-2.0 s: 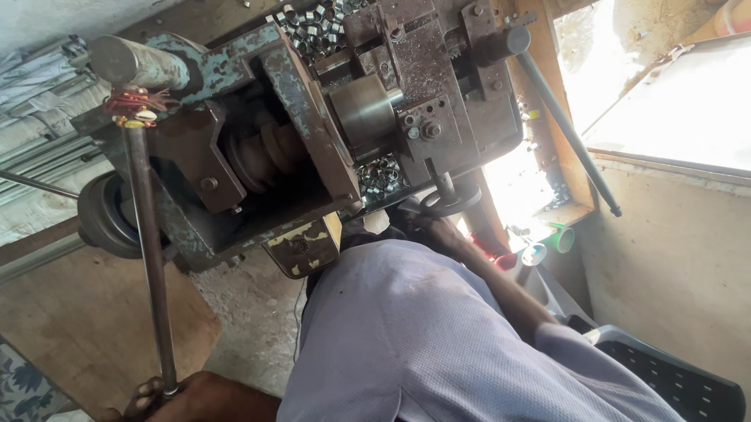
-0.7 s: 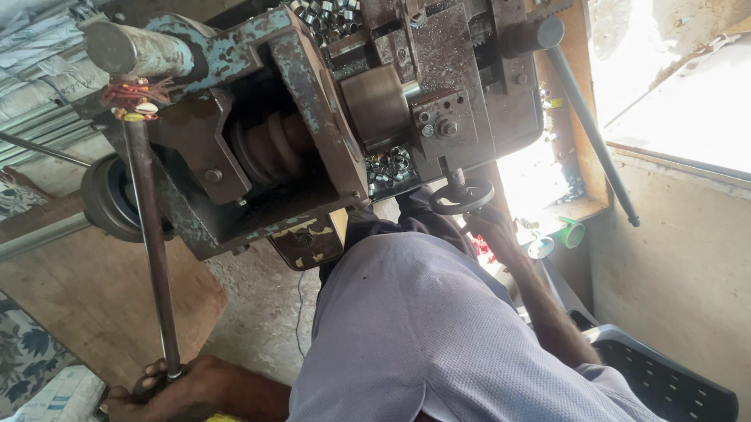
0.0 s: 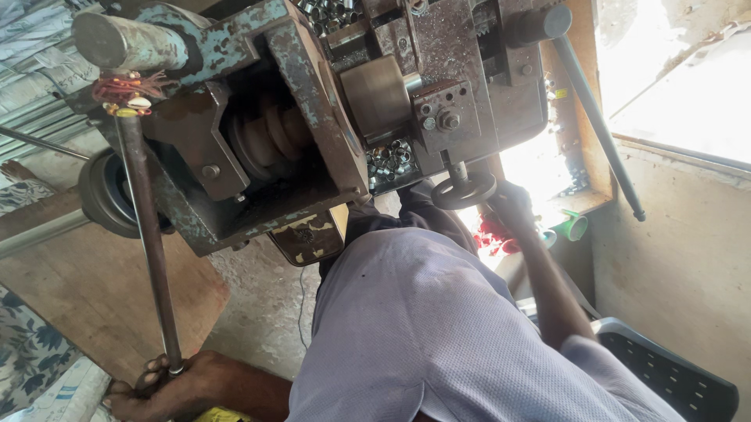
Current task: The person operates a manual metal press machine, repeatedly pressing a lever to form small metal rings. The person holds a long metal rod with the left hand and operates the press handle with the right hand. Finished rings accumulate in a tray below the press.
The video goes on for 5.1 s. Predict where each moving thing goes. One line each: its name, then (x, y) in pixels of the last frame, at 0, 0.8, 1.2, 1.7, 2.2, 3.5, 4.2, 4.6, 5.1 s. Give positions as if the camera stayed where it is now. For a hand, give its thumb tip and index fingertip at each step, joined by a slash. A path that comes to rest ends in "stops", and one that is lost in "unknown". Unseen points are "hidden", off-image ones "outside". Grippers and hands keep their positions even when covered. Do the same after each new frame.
left hand: (110, 404)/(138, 380) (111, 400)/(124, 375) (112, 401)/(125, 379) (112, 404)/(126, 379) (117, 404)/(126, 373) (118, 407)/(131, 377) (113, 407)/(131, 378) (125, 398)/(127, 381) (110, 402)/(123, 380)
right hand: (482, 193)/(481, 186) (490, 201)/(477, 211) (500, 188)/(483, 206) (513, 179)/(490, 205) (478, 189)/(470, 204) (476, 198)/(469, 194) (512, 182)/(484, 205) (505, 183)/(486, 207) (481, 204)/(474, 202)

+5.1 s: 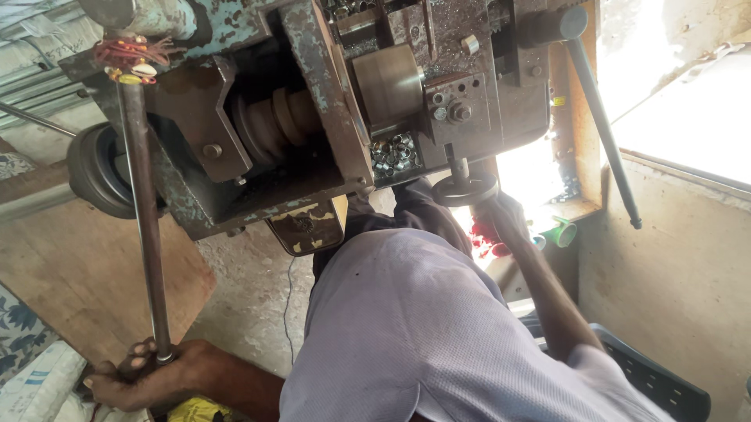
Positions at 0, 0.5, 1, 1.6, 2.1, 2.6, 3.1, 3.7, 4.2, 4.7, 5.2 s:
left hand: (91, 384)/(105, 362) (98, 387)/(111, 359) (89, 384)/(104, 360) (89, 381)/(106, 360) (89, 384)/(107, 363) (106, 378)/(125, 362) (91, 382)/(102, 359) (90, 381)/(103, 358) (95, 384)/(105, 356) (102, 381)/(118, 361) (88, 383)/(104, 353)
right hand: (479, 201)/(472, 199) (447, 189)/(450, 186) (440, 200)/(439, 200) (515, 178)/(482, 201) (447, 190)/(448, 191) (445, 193)/(450, 184) (458, 191)/(458, 189) (511, 179)/(479, 185) (436, 195)/(434, 191) (438, 192)/(436, 177) (468, 201)/(462, 205)

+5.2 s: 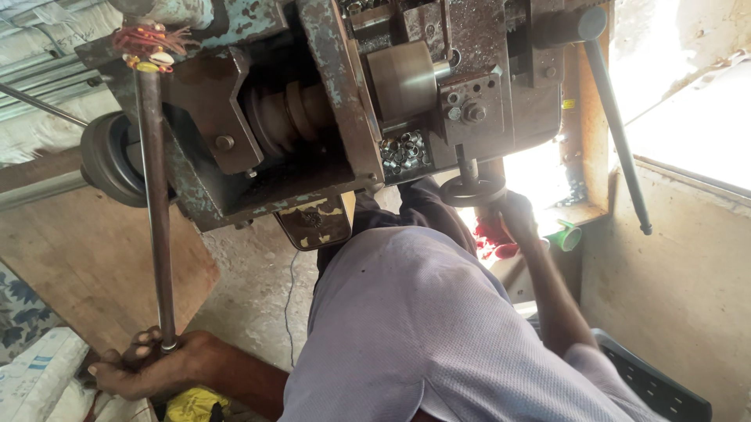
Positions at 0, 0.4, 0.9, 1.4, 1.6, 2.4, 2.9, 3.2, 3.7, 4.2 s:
left hand: (91, 375)/(107, 346) (92, 376)/(104, 348) (92, 378)/(112, 352) (90, 373)/(111, 351) (95, 374)/(112, 351) (89, 378)/(104, 351) (91, 379)/(108, 350) (95, 378)/(112, 354) (127, 366)/(103, 352) (101, 372)/(126, 351)
right hand: (473, 202)/(467, 205) (491, 191)/(471, 197) (519, 174)/(489, 202) (453, 181)/(453, 186) (476, 205)/(466, 209) (455, 199)/(462, 194) (514, 180)/(479, 195) (517, 175)/(484, 190) (464, 188)/(461, 187) (451, 191)/(457, 179)

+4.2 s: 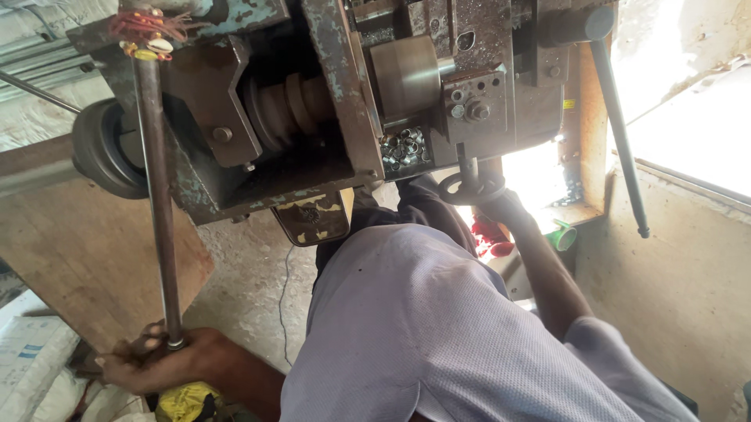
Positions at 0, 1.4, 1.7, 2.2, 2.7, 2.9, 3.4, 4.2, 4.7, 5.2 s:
left hand: (99, 367)/(125, 346) (94, 373)/(116, 346) (92, 368)/(113, 345) (97, 370)/(123, 346) (85, 370)/(112, 351) stops
right hand: (454, 191)/(460, 179) (474, 196)/(465, 199) (478, 186)/(471, 187) (455, 184)/(460, 193) (452, 193)/(448, 186) (481, 198)/(469, 202) (522, 178)/(488, 201) (448, 211)/(443, 206) (461, 204)/(453, 209) (493, 192)/(475, 202)

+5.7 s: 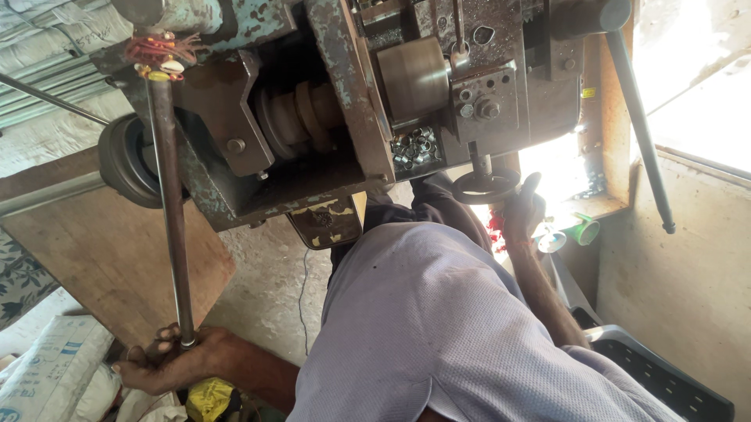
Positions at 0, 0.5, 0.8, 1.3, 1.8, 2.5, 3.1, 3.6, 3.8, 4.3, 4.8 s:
right hand: (538, 174)/(504, 200) (482, 186)/(482, 188) (457, 198)/(455, 192) (490, 198)/(486, 199) (511, 183)/(488, 198) (488, 186)/(477, 202) (456, 190)/(460, 184) (489, 192)/(482, 194) (461, 192)/(455, 190) (531, 176)/(499, 202) (514, 178)/(493, 189)

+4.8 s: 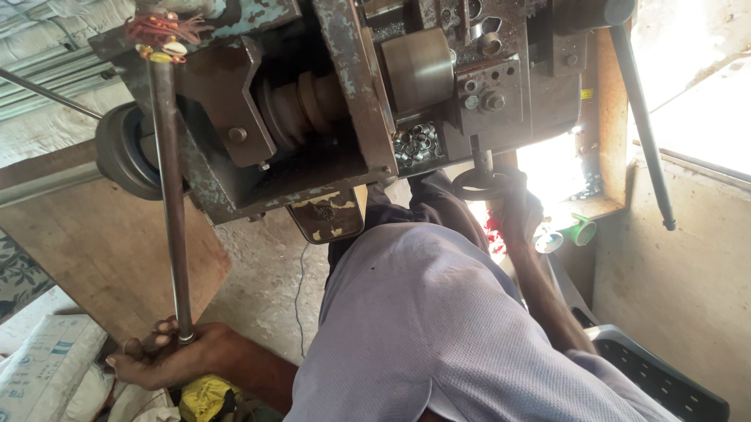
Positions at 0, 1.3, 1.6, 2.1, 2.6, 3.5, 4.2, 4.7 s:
right hand: (516, 178)/(495, 189) (471, 188)/(470, 189) (518, 184)/(491, 199) (536, 174)/(502, 202) (486, 189)/(481, 194) (488, 181)/(484, 179) (537, 172)/(502, 194) (449, 191)/(451, 181)

